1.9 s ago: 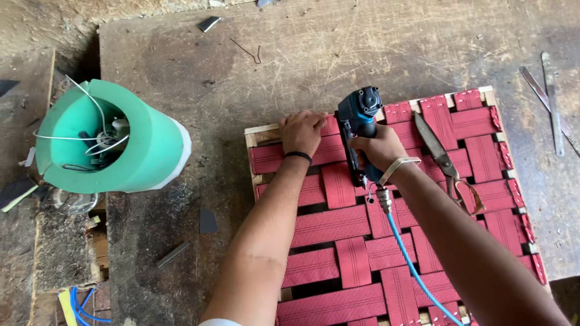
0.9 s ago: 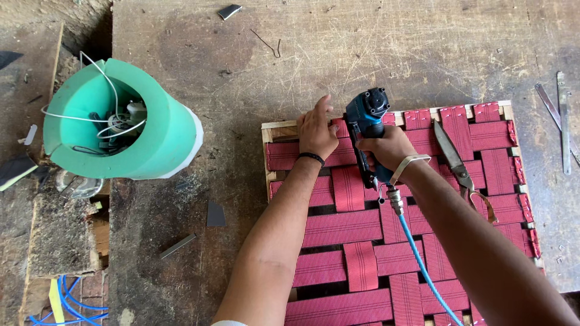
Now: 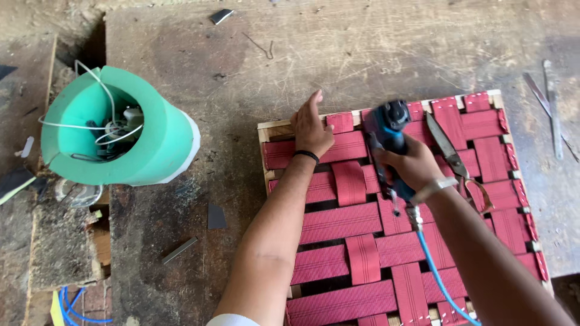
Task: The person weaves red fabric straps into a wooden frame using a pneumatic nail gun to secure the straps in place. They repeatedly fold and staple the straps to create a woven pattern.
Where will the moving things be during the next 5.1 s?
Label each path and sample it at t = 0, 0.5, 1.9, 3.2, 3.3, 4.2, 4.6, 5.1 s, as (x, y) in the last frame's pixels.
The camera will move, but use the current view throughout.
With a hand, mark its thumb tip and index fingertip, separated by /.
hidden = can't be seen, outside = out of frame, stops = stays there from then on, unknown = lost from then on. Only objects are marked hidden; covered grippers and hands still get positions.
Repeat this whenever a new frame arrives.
blue pneumatic staple gun: (390, 145) (469, 236) (467, 258) stops
long red webbing strap: (362, 258) (362, 258) (366, 304) (338, 255) (339, 258) (335, 259) (319, 243) (320, 238)
left hand: (330, 125)/(318, 90) (341, 193)/(323, 161) (363, 285)/(364, 305) (355, 246)/(354, 254) (357, 247)/(357, 255) outside (343, 310)/(346, 316) (339, 276)/(338, 275)
right hand: (376, 157)/(382, 153) (449, 254)/(464, 224) (384, 307)/(374, 311) (382, 320)/(391, 277) (376, 305)/(385, 263) (378, 303)/(384, 253) (373, 303)/(381, 260) (429, 277)/(450, 253)

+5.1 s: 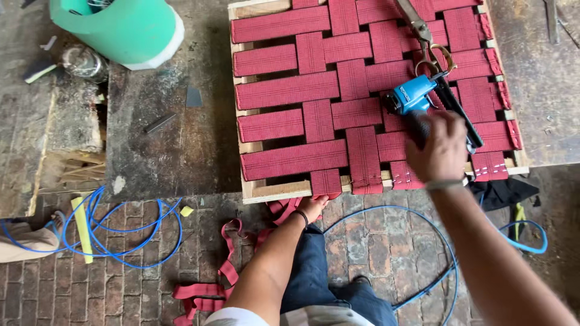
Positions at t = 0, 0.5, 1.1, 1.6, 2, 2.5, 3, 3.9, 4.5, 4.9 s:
blue pneumatic staple gun: (424, 109) (387, 192) (354, 206) (339, 203) (376, 215) (377, 221) (337, 160) (336, 120) (425, 135) (456, 124)
long red webbing strap: (325, 183) (330, 178) (333, 172) (337, 168) (328, 164) (319, 167) (311, 180) stops
strip of metal staples: (159, 122) (159, 122) (159, 122) (159, 122) (159, 122) (159, 122) (159, 122) (210, 90) (401, 122) hidden
left hand: (329, 195)/(329, 197) (329, 192)/(331, 190) (331, 189)/(333, 190) (334, 188)/(337, 190) (334, 178)/(336, 186) (328, 182)/(323, 179) (310, 191)/(289, 146) (221, 106)/(215, 102) (387, 142)/(378, 129) (353, 162)/(374, 159)
right hand: (397, 149)/(415, 112) (380, 210)/(391, 210) (346, 223)/(358, 230) (332, 221)/(344, 225) (362, 225)/(369, 237) (362, 234)/(367, 236) (327, 180)/(314, 157) (334, 134)/(316, 118) (435, 155)/(406, 129) (462, 136)/(435, 107)

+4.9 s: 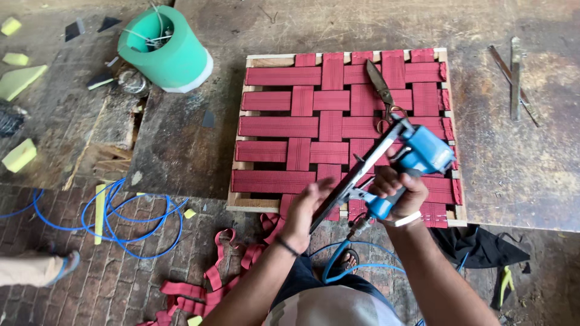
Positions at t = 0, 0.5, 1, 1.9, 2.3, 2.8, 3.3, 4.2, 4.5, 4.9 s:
blue pneumatic staple gun: (403, 168) (362, 154) (373, 163) (373, 163) (373, 163) (373, 163) (373, 163) (372, 164) (366, 166) (327, 226)
long red webbing strap: (292, 201) (292, 201) (292, 201) (304, 214) (306, 229) (306, 228) (301, 206) (309, 202) stops
left hand: (317, 187)/(337, 188) (319, 167)/(332, 176) (288, 190)/(291, 173) (298, 182)/(318, 189) (316, 190)/(321, 198) (317, 192)/(314, 200) (309, 208)/(316, 221) (316, 215)/(317, 218) (317, 213)/(314, 220) (318, 216)/(316, 223)
right hand: (404, 177)/(388, 152) (355, 162)/(353, 163) (340, 201)/(345, 192) (309, 244)/(313, 256) (308, 271)/(313, 280) (322, 217)/(324, 169) (322, 206)/(315, 156) (364, 186)/(382, 157) (364, 192)/(382, 163) (322, 243)/(327, 247)

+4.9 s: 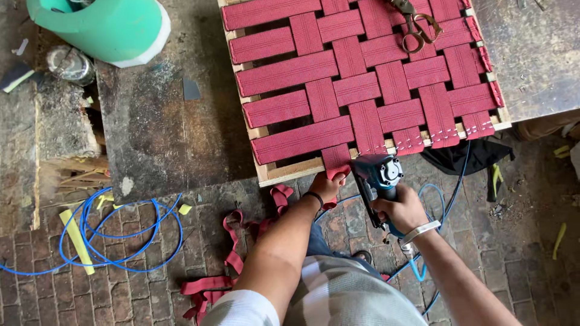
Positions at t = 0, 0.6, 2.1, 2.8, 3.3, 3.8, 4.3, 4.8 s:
blue pneumatic staple gun: (381, 184) (362, 185) (391, 167) (450, 114) stops
large brass-handled scissors: (411, 14) (411, 14) (411, 14) (393, 30) (413, 91) (390, 181) (380, 189) (362, 135)
long red webbing strap: (336, 159) (339, 157) (335, 165) (329, 198) (332, 188) (332, 194) (336, 207) (325, 232)
left hand: (344, 175)/(342, 183) (346, 173)/(346, 175) (342, 176)/(344, 183) (332, 199)/(327, 198) (336, 189)/(327, 189) (337, 194)/(327, 197) (337, 197)/(328, 197) (317, 215)/(311, 212)
right hand: (375, 203)/(380, 205) (356, 204)/(366, 206) (385, 182)/(393, 179) (391, 60)/(400, 47) (426, 123)/(423, 123) (410, 191)/(418, 182) (396, 194)/(407, 184) (379, 148)/(380, 148)

